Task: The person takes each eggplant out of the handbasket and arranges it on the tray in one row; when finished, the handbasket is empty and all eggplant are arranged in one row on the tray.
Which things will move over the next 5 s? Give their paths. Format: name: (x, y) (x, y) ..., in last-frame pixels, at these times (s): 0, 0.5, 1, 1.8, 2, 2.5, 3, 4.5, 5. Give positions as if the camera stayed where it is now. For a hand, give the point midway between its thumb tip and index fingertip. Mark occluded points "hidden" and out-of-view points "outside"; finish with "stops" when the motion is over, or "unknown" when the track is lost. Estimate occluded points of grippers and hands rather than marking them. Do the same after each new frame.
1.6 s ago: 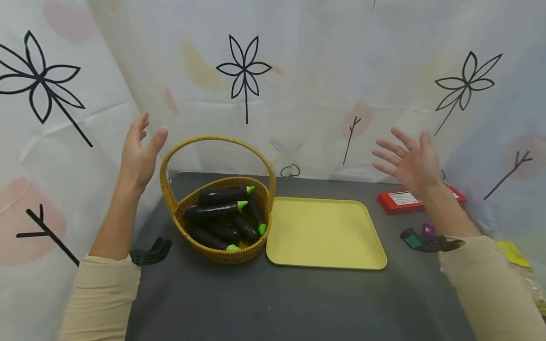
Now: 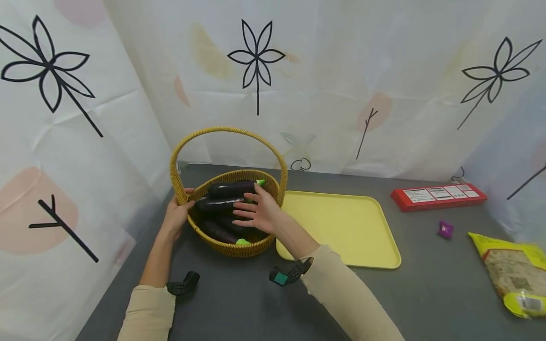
dark eggplant with green stem: (222, 205) (223, 203) (219, 202) (223, 195) (226, 192) (249, 213) (307, 222) (296, 212) (297, 213)
right hand: (247, 189) (243, 197) (235, 193) (231, 185) (232, 181) (248, 202) (305, 215) (293, 203) (296, 203)

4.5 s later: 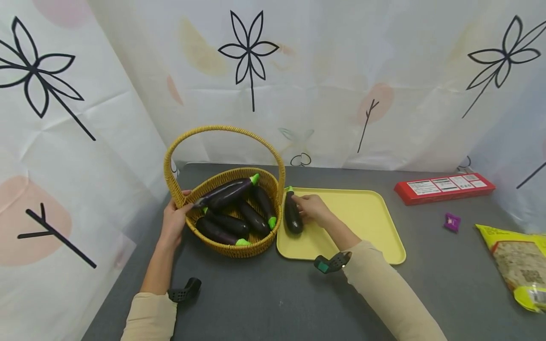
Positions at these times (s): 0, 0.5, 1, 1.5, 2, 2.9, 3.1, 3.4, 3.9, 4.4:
dark eggplant with green stem: (232, 194) (232, 194) (232, 194) (232, 194) (232, 194) (232, 194) (232, 194) (231, 195) (224, 195) (218, 197)
right hand: (293, 200) (296, 200) (289, 203) (292, 202) (308, 190) (249, 194) (245, 185) (250, 180) (233, 186) (224, 191)

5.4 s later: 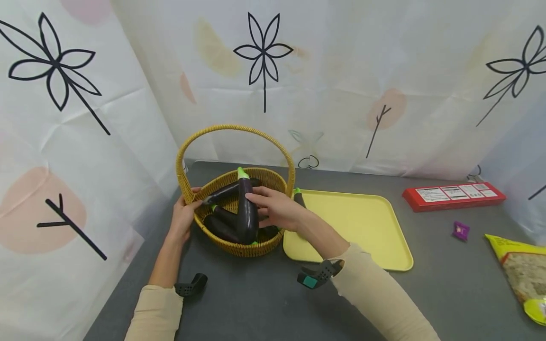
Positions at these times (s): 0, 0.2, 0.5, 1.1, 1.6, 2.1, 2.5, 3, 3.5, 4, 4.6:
dark eggplant with green stem: (247, 207) (257, 217) (296, 223) (332, 217) (318, 212) (311, 215) (313, 216) (308, 214) stops
right hand: (246, 194) (255, 203) (292, 208) (328, 208) (314, 204) (308, 208) (311, 207) (326, 196) (307, 193) (251, 182) (245, 173)

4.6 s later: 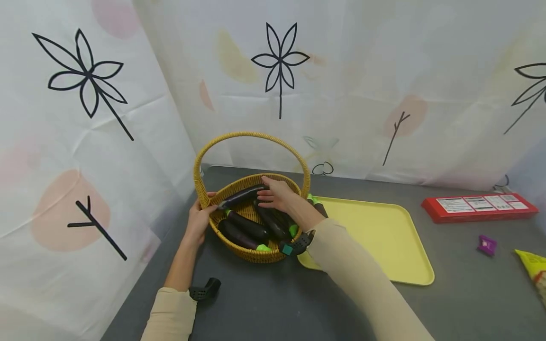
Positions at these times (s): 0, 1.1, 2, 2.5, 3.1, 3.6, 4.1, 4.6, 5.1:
long eggplant with dark stem: (243, 196) (237, 197) (243, 185) (245, 179) (251, 187) (276, 211) (355, 203) (363, 217) (355, 226)
right hand: (260, 179) (247, 188) (248, 182) (251, 175) (255, 187) (292, 197) (374, 202) (377, 215) (363, 232)

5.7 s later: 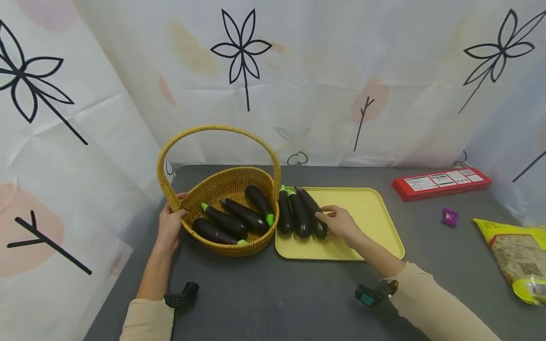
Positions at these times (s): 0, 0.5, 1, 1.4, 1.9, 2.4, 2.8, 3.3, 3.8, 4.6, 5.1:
long eggplant with dark stem: (312, 211) (316, 212) (315, 213) (315, 214) (316, 214) (321, 212) (324, 211) (317, 208) stops
right hand: (318, 212) (320, 212) (318, 214) (315, 213) (321, 211) (325, 208) (329, 207) (337, 196) (314, 188) (238, 171) (247, 167)

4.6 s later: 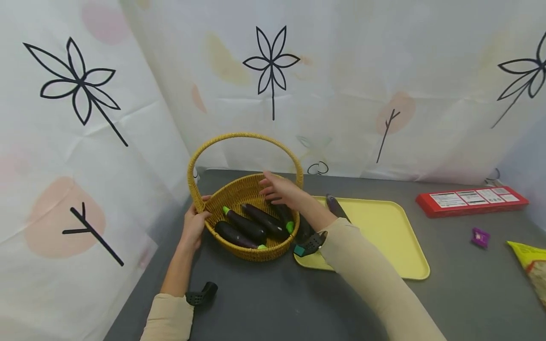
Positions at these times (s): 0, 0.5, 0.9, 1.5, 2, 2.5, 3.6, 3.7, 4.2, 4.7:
dark eggplant with green stem: (283, 213) (283, 213) (275, 211) (264, 204) (263, 203) (307, 221) (359, 222) (356, 223) (350, 227) (346, 225)
right hand: (261, 177) (269, 174) (266, 179) (257, 192) (250, 188) (293, 200) (353, 208) (353, 205) (352, 209) (348, 206)

